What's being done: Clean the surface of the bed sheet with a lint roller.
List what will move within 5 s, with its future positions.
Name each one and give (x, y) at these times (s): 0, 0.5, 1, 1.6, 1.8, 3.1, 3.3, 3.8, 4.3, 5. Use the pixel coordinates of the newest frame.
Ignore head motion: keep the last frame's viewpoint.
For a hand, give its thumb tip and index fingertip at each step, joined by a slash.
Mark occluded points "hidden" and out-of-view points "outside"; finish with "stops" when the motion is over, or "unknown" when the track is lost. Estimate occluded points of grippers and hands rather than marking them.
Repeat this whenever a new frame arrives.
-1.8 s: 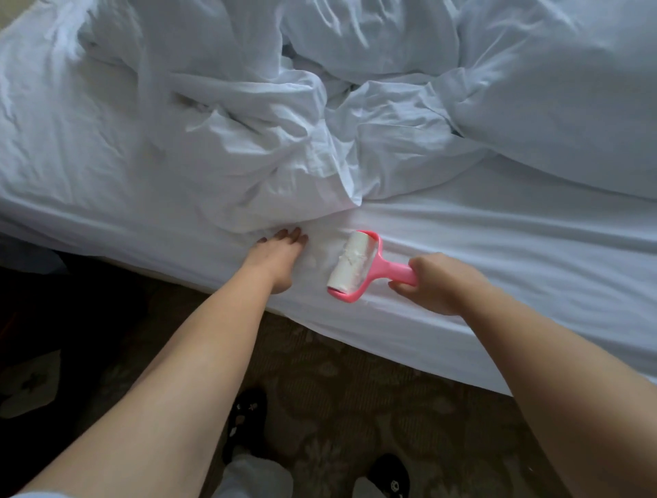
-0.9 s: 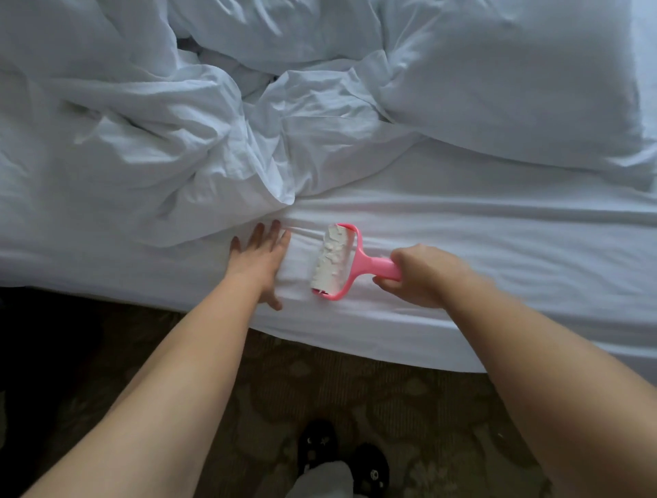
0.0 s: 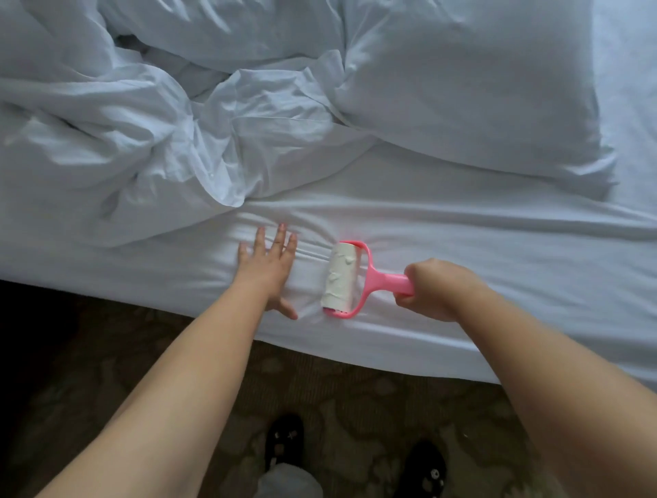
pink lint roller: (360, 279) (447, 290) (415, 286) (349, 281) (368, 284) (342, 286) (303, 281) (271, 273) (410, 295) (650, 327)
left hand: (296, 315)/(289, 231) (369, 324)/(359, 235) (326, 319)/(355, 235) (279, 320)/(297, 232) (291, 324)/(299, 237) (231, 313)/(262, 259) (202, 308)/(225, 255) (186, 315)/(203, 261) (298, 330)/(321, 279) (493, 342)/(492, 281)
right hand: (399, 289)/(412, 292) (496, 296)/(507, 296) (463, 295)/(471, 297) (396, 289)/(401, 290) (417, 291)/(423, 293) (392, 293)/(392, 291) (352, 287)/(354, 285) (320, 278)/(322, 280) (459, 299)/(464, 301) outside

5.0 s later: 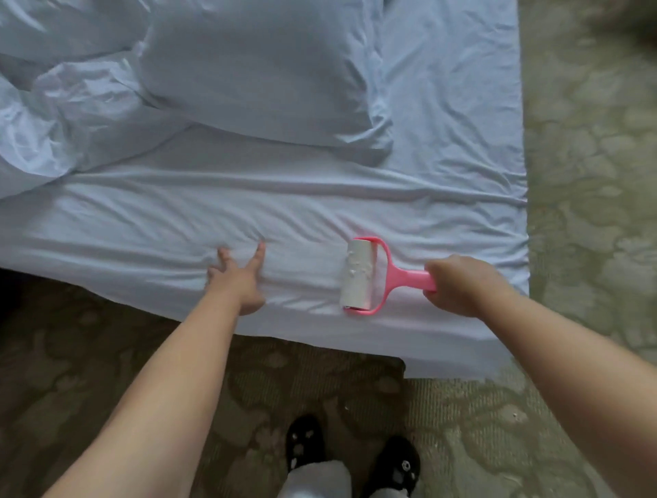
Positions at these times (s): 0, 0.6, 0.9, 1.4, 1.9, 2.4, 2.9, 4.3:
pink lint roller: (378, 276) (503, 259) (508, 268) (498, 248) (489, 165) (491, 95) (491, 65) (493, 25)
left hand: (253, 292)/(261, 239) (374, 307)/(386, 239) (420, 310)/(415, 242) (423, 301)/(417, 225) (446, 239)/(424, 168) (463, 193)/(434, 127) (466, 147)/(432, 89) (467, 98)/(445, 44)
right hand: (429, 281)/(434, 282) (548, 298)/(560, 301) (517, 305)/(530, 314) (507, 265)/(512, 290) (489, 179)/(485, 205) (483, 108)/(479, 137) (484, 80)/(483, 107) (492, 34)/(490, 60)

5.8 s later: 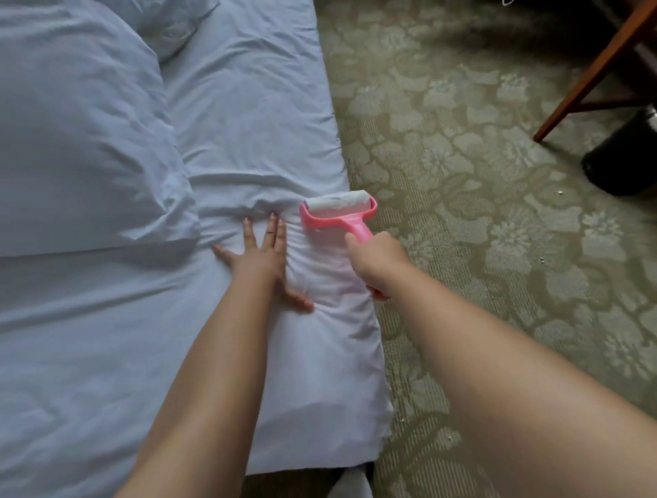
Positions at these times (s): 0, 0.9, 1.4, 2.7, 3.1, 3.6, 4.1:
pink lint roller: (343, 214) (299, 58) (285, 11) outside outside outside outside
left hand: (316, 307)/(280, 219) (311, 133)/(255, 101) (297, 83)/(244, 51) outside outside outside outside
right hand: (350, 232)/(361, 250) (303, 65)/(317, 86) (288, 17)/(300, 41) outside outside outside outside

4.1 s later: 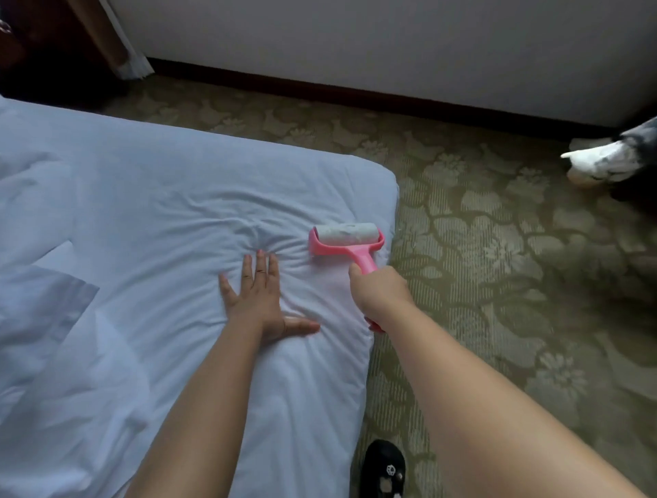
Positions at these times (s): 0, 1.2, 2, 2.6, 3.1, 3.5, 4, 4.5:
pink lint roller: (351, 243) (375, 240) (295, 193) (253, 152) (247, 174) (211, 163) (155, 126) (158, 124)
left hand: (322, 324)/(270, 252) (331, 304)/(289, 251) (293, 273)/(234, 225) (270, 228)/(208, 195) (231, 273)/(170, 235) (226, 246)/(151, 217) (187, 187)/(117, 166) (176, 185)/(113, 162)
right hand: (352, 263)/(360, 282) (379, 258)/(390, 273) (306, 210)/(324, 222) (265, 168)/(283, 177) (262, 186)/(286, 200) (222, 179)/(243, 188) (167, 143)/(186, 150) (171, 140)/(189, 146)

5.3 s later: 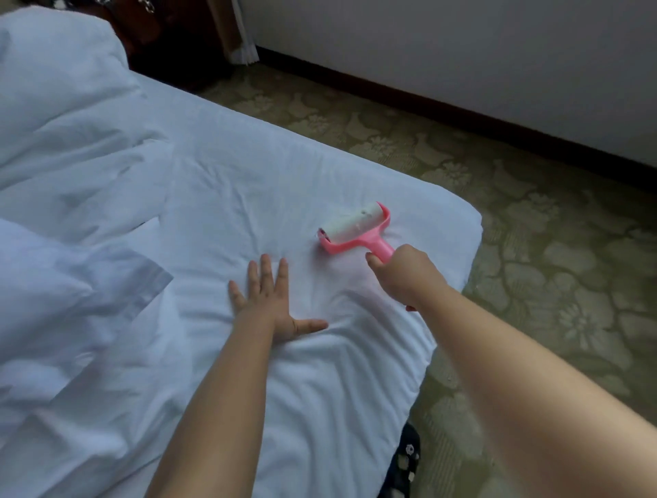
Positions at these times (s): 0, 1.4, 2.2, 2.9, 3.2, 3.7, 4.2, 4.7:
pink lint roller: (360, 232) outside outside outside outside hidden hidden hidden
left hand: (327, 324)/(281, 257) outside outside outside outside unknown
right hand: (368, 252)/(386, 267) outside outside outside outside unknown

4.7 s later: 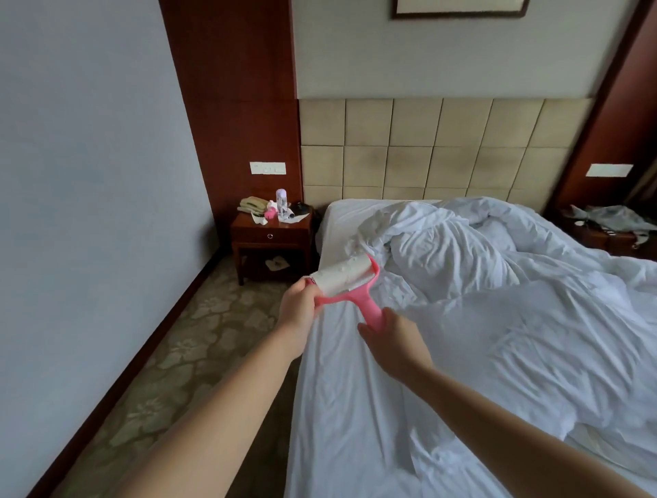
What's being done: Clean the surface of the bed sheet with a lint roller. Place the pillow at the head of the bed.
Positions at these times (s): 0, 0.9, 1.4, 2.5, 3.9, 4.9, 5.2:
pink lint roller: (351, 283) (235, 199) (255, 178) (296, 187) (299, 212) (306, 206) (306, 206)
white duvet: (472, 246) (472, 246) (472, 246) (472, 246) (472, 246) (472, 246) (454, 266)
left hand: (319, 289)/(328, 278) (232, 217)/(236, 209) (251, 194)/(253, 190) (290, 194)/(289, 194) (293, 213)/(290, 215) (376, 227)/(382, 230) (384, 214)/(386, 216)
right hand: (365, 322)/(377, 331) (246, 218)/(253, 222) (262, 190)/(267, 192) (298, 191)/(300, 193) (307, 212)/(311, 213) (386, 203)/(392, 202) (403, 244)/(410, 248)

